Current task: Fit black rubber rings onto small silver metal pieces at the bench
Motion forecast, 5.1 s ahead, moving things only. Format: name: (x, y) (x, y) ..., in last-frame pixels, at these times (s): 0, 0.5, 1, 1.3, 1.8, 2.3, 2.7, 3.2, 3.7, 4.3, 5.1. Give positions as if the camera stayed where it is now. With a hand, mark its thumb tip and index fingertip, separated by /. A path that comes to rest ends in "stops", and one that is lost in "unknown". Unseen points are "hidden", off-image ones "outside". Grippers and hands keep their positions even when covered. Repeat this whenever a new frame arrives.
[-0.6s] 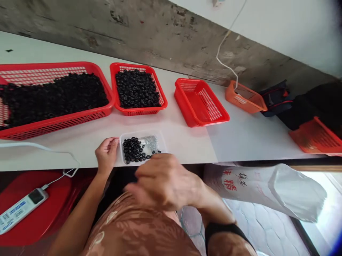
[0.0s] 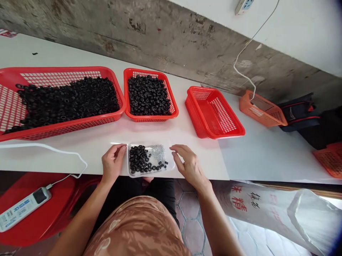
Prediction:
black rubber ring: hidden hidden (145, 157) (140, 155) (136, 157) (139, 159) (145, 161) (144, 169) (136, 160) (136, 161) (149, 160)
small silver metal piece: hidden hidden hidden hidden hidden (150, 157) (148, 161) (146, 169) (136, 160) (136, 161) hidden
left hand: (125, 147)/(126, 146) (124, 148)/(126, 146) (143, 161)/(148, 153) (142, 159)/(142, 152) (139, 161)/(137, 153) (139, 157)/(141, 159) (147, 161)/(145, 160) (146, 167)/(145, 167) (135, 160)/(135, 155) (135, 157)/(136, 156) (150, 158)/(152, 159)
right hand: (174, 153)/(168, 148) (147, 160)/(150, 159) (147, 157)/(146, 159) (150, 154)/(148, 154) (151, 157)/(148, 160) (152, 161)/(150, 158) (149, 164)/(146, 156) (145, 169)/(142, 144) (152, 153)/(150, 154) (151, 155)/(153, 155) (154, 163)/(151, 168)

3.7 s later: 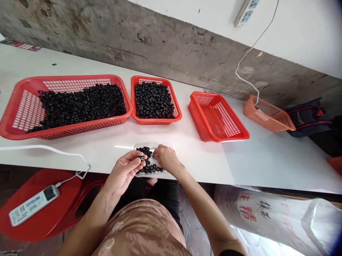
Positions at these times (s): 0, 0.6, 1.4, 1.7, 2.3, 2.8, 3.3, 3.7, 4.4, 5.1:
black rubber ring: (142, 159) (142, 160) (154, 159) (154, 163) (149, 168) (149, 176) (141, 177) (132, 174) (152, 126) (172, 96)
small black rubber insert: hidden hidden (155, 159) (155, 164) (189, 150) (185, 151) (185, 151) (185, 172) (170, 132) (175, 98)
left hand: (141, 158)/(141, 155) (142, 156)/(142, 156) (155, 157)/(157, 159) (155, 161)/(156, 166) (148, 167)/(151, 163) (148, 177)/(148, 170) (139, 176)/(140, 170) (132, 171)/(134, 170) (153, 126)/(153, 123) (172, 103)/(176, 94)
right hand: (156, 155)/(154, 155) (155, 157)/(157, 156) (159, 161)/(156, 167) (157, 166)/(149, 162) (191, 152)/(188, 149) (186, 151)/(183, 148) (186, 151)/(183, 148) (188, 169)/(181, 168) (174, 133)/(168, 131) (179, 101)/(172, 98)

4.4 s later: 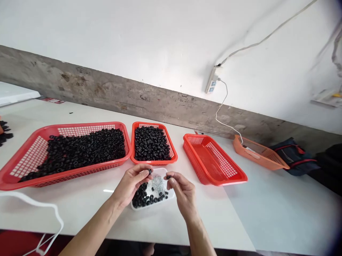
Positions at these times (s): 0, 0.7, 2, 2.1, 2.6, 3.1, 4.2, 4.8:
black rubber ring: (150, 171) (167, 144) (163, 144) (163, 144) (163, 144) (163, 145) (165, 147) (166, 147)
small black rubber insert: (168, 177) (170, 146) (164, 144) (164, 143) hidden hidden hidden hidden
left hand: (151, 171)/(152, 168) (168, 149)/(171, 142) (164, 146)/(164, 137) (165, 145)/(164, 138) (165, 143)/(163, 139) (165, 142)/(166, 144) (167, 144)/(168, 146) (168, 147)/(171, 148)
right hand: (172, 178)/(166, 176) (173, 148)/(167, 146) (167, 145)/(161, 143) (167, 145)/(162, 142) (165, 147)/(161, 139) (161, 149)/(161, 139) (160, 149)/(159, 140) (164, 148)/(161, 143)

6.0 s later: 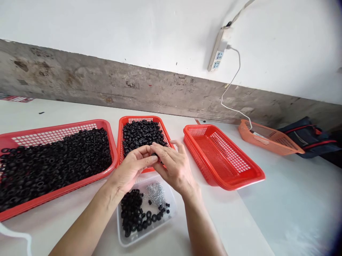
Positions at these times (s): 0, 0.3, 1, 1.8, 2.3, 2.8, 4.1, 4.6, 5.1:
left hand: (159, 156)/(160, 153) (158, 153)/(162, 151) (159, 154)/(165, 153) (131, 148)/(128, 138) (142, 151)/(140, 144) (161, 172)/(151, 192) (169, 191)/(152, 189) (130, 205)/(152, 229) (156, 157)/(158, 154)
right hand: (154, 158)/(149, 148) (153, 158)/(149, 146) (154, 157)/(152, 148) (165, 144)/(162, 155) (147, 168)/(147, 168) (135, 181)/(136, 174) (153, 175)/(141, 178) (148, 200)/(128, 168) (165, 157)/(170, 148)

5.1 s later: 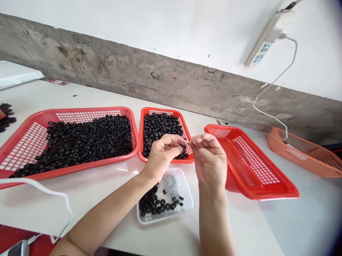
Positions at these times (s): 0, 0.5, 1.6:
left hand: (184, 148)/(188, 146) (181, 151)/(181, 139) (212, 171)/(187, 166)
right hand: (194, 150)/(202, 141) (196, 163)/(207, 154) (206, 148)/(194, 160)

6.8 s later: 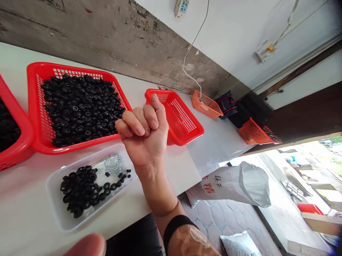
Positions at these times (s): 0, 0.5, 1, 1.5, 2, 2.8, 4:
black rubber ring: hidden hidden hidden hidden hidden outside (60, 238)
right hand: (154, 95)/(149, 122) (162, 93)/(155, 121) (175, 89)/(162, 127) (101, 183)/(100, 181) (97, 204)/(95, 197) (90, 205)/(93, 201) (108, 201)/(104, 202)

